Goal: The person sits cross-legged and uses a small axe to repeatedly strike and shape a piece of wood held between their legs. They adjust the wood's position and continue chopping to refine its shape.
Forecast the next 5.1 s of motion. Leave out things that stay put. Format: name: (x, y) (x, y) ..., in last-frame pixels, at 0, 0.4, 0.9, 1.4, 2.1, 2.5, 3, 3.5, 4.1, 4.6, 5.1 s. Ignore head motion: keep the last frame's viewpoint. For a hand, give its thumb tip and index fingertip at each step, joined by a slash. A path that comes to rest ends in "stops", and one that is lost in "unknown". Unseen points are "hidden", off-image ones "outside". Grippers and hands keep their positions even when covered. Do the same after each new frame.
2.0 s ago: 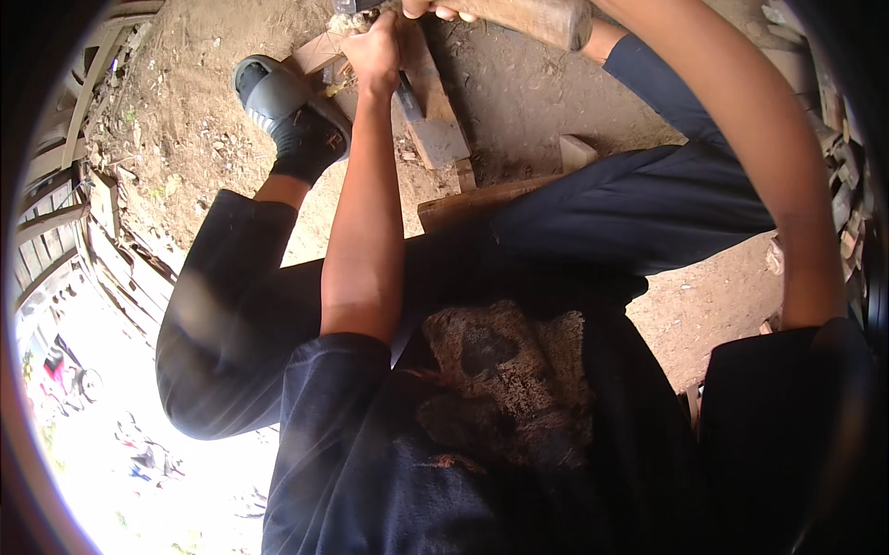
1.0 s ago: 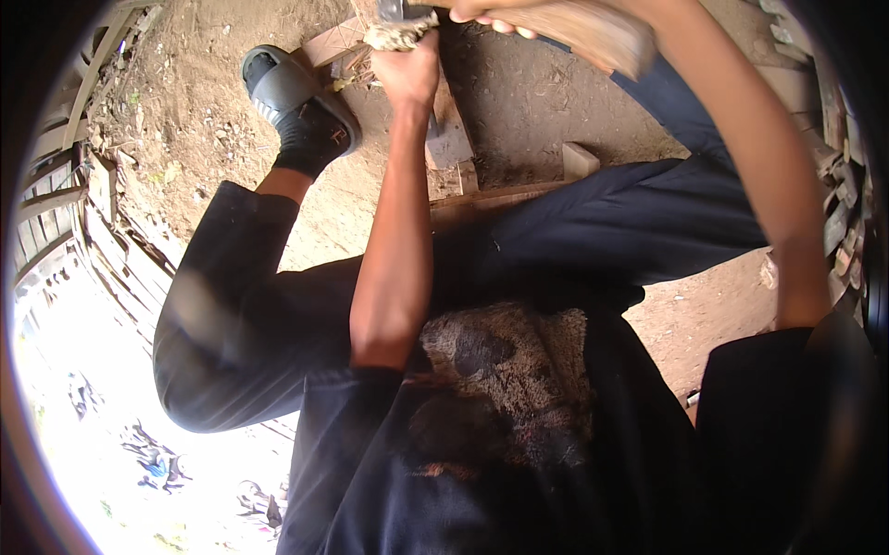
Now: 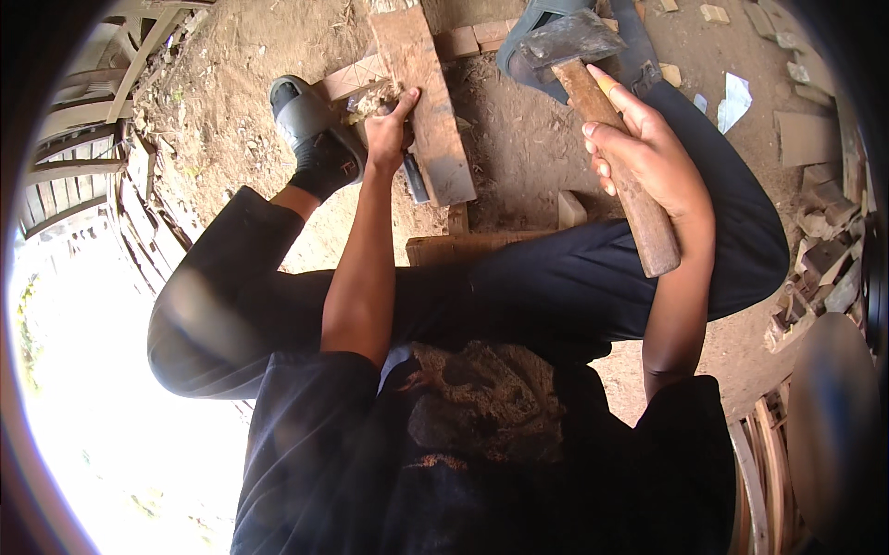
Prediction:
small axe with wooden handle: (601, 122) (598, 128) (566, 138) (536, 154) (544, 163) (543, 163) (536, 127) (506, 74) (524, 90) (507, 83) (506, 76)
chisel with frayed handle: (397, 143) (412, 142) (411, 145) (417, 149) (412, 97) (435, 99) (430, 103) (440, 104) (442, 99) (439, 106) (446, 110)
thick wooden plank: (421, 94) (441, 95) (436, 95) (441, 92) (440, 117) stops
left hand: (418, 93)/(411, 108) (442, 96)/(437, 105) (444, 97)/(431, 123) (449, 140)/(427, 130) (438, 53)/(428, 64) (461, 60)/(455, 65) (444, 56)/(438, 69) (463, 63)/(461, 64) (460, 61)/(458, 68) (458, 56)/(457, 67) (467, 70)/(466, 67)
right hand: (587, 135)/(587, 81) (581, 139)/(581, 88) (547, 151)/(550, 107) (528, 172)/(527, 129) (526, 169)/(531, 177) (520, 167)/(529, 175) (506, 122)/(515, 127) (465, 73)/(482, 64) (459, 58)/(473, 39) (468, 83)/(468, 49) (465, 63)/(467, 18)

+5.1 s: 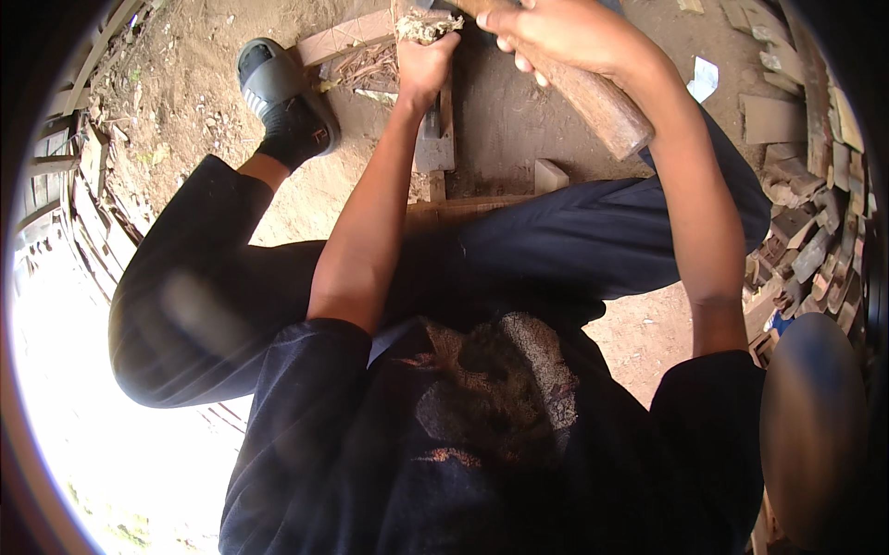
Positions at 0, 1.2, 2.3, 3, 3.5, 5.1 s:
small axe with wooden handle: (521, 35) (490, 51) (524, 49) (531, 48) (545, 20) (618, 78)
left hand: (455, 37)/(453, 35) (438, 17)/(437, 10) (440, 22)/(438, 26) (445, 22)/(442, 30) (439, 25)/(435, 34) (470, 50)/(470, 60)
right hand: (487, 16)/outside (453, 39)/outside (482, 28)/outside (475, 9)/outside (506, 6)/outside (595, 44)/outside

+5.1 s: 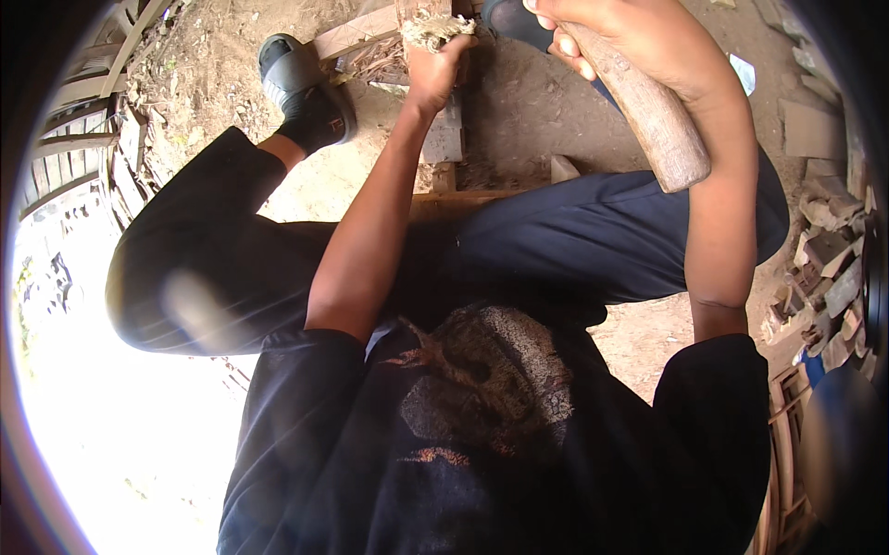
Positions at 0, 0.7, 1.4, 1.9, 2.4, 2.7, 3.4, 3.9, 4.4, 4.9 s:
small axe with wooden handle: (590, 42) (580, 36) (547, 26) (561, 10) (526, 18) (523, 14) (549, 2) (555, 8) (554, 18) (548, 22)
chisel with frayed handle: (438, 69) (441, 60) (443, 54) (440, 51) (439, 51) (437, 51) (446, 44) stops
left hand: (472, 35)/(472, 44) (470, 20)/(466, 20) (468, 10)/(463, 7) (468, 10)/(457, 0) (466, 8)/outside (463, 6)/(456, 2) (470, 12)/(468, 12) (476, 15)/(467, 12) (470, 16)/(465, 13) (474, 13)/outside
right hand: (546, 3)/outside (531, 4)/outside (504, 19)/outside (517, 7)/outside (482, 13)/outside (494, 24)/outside outside outside (493, 5)/outside (480, 1)/outside

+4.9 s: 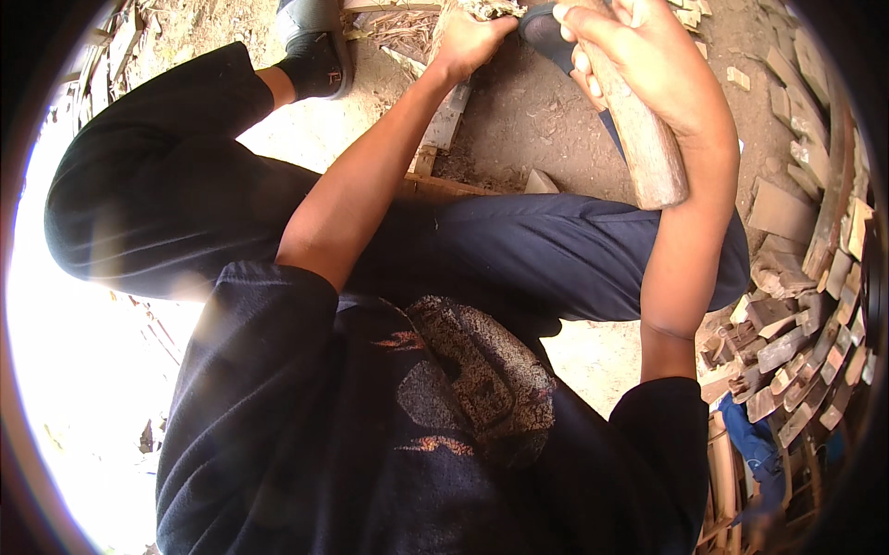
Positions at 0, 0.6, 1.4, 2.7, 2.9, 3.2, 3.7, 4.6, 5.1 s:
small axe with wooden handle: (606, 58) (567, 45) (580, 46) (525, 137) (527, 136) (532, 145) (549, 170) (596, 32) (590, 46)
chisel with frayed handle: (471, 42) (465, 41) (468, 50) (451, 46) (464, 43) (495, 47) (518, 62) stops
left hand: (512, 19)/(509, 2) (503, 14)/(501, 2) (512, 13)/(508, 19) (482, 13)/(471, 29) (500, 12)/(488, 25) (540, 38)/(525, 28) (555, 44)/(542, 49) (544, 32)/(540, 38) (547, 34)/(541, 35)
right hand: (560, 16)/outside (550, 30)/outside (560, 30)/outside (502, 134)/(509, 143) (497, 124)/(504, 132) (493, 115)/(496, 121) (512, 121)/(515, 135) outside outside/(563, 16)

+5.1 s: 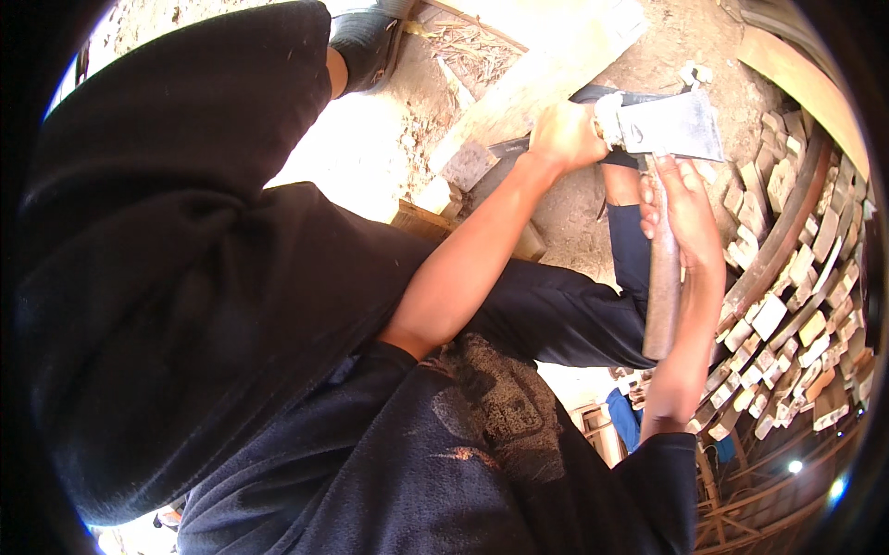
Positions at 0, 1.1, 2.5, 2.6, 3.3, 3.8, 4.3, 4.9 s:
small axe with wooden handle: (663, 208) (678, 179) (686, 172) (677, 167) (667, 171) (658, 186) (718, 183) (692, 180)
chisel with frayed handle: (564, 133) (560, 123) (559, 120) (560, 120) (559, 121) (546, 139) (559, 121) (558, 120)
left hand: (609, 131)/(600, 124) (607, 113)/(600, 92) (604, 113)/(594, 84) (603, 113)/(595, 85) (603, 112)/(596, 101) (597, 124)/(585, 114) (608, 114)/(597, 109) (609, 105)/(598, 90)
right hand: (666, 151)/(656, 166) (662, 114)/(654, 132) (671, 109)/(662, 121) (673, 105)/(663, 115) (655, 106)/(646, 121) (641, 131)/(635, 147) (714, 120)/(701, 129) (686, 118)/(672, 130)

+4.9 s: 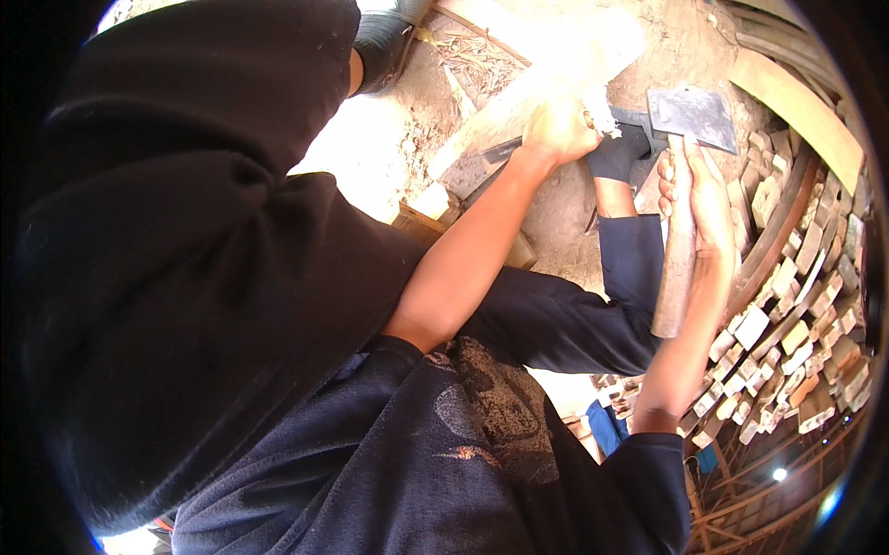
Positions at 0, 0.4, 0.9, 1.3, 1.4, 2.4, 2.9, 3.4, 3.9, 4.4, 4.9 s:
small axe with wooden handle: (682, 194) (681, 189) (670, 193) (677, 196) (683, 185) (642, 201) (549, 261) (541, 246) (540, 242) (544, 244) (556, 255)
chisel with frayed handle: (556, 133) (556, 133) (553, 138) (551, 135) (553, 133) (536, 150) (480, 77) (401, 119) (403, 93) (520, 115) (559, 133)
thick wooden plank: (532, 92) (532, 92) (532, 92) (532, 92) (532, 92) (532, 92) (555, 104) (558, 125) stops
left hand: (605, 121)/(596, 106) (602, 126)/(599, 106) (603, 128)/(598, 109) (599, 127)/(597, 106) (599, 126)/(597, 106) (576, 148)/(571, 125) (529, 83)/(487, 88) (437, 151)/(419, 115) (424, 127)/(398, 109) (578, 118)/(553, 96) (608, 134)/(591, 118)
right hand: (680, 136)/(665, 146) (680, 133)/(665, 142) (652, 137)/(641, 150) (670, 136)/(656, 146) (677, 131)/(663, 139) (629, 152)/(622, 164) (556, 213)/(543, 218) (552, 201)/(545, 208) (555, 197)/(548, 202) (552, 198)/(547, 203) (558, 207)/(552, 211)

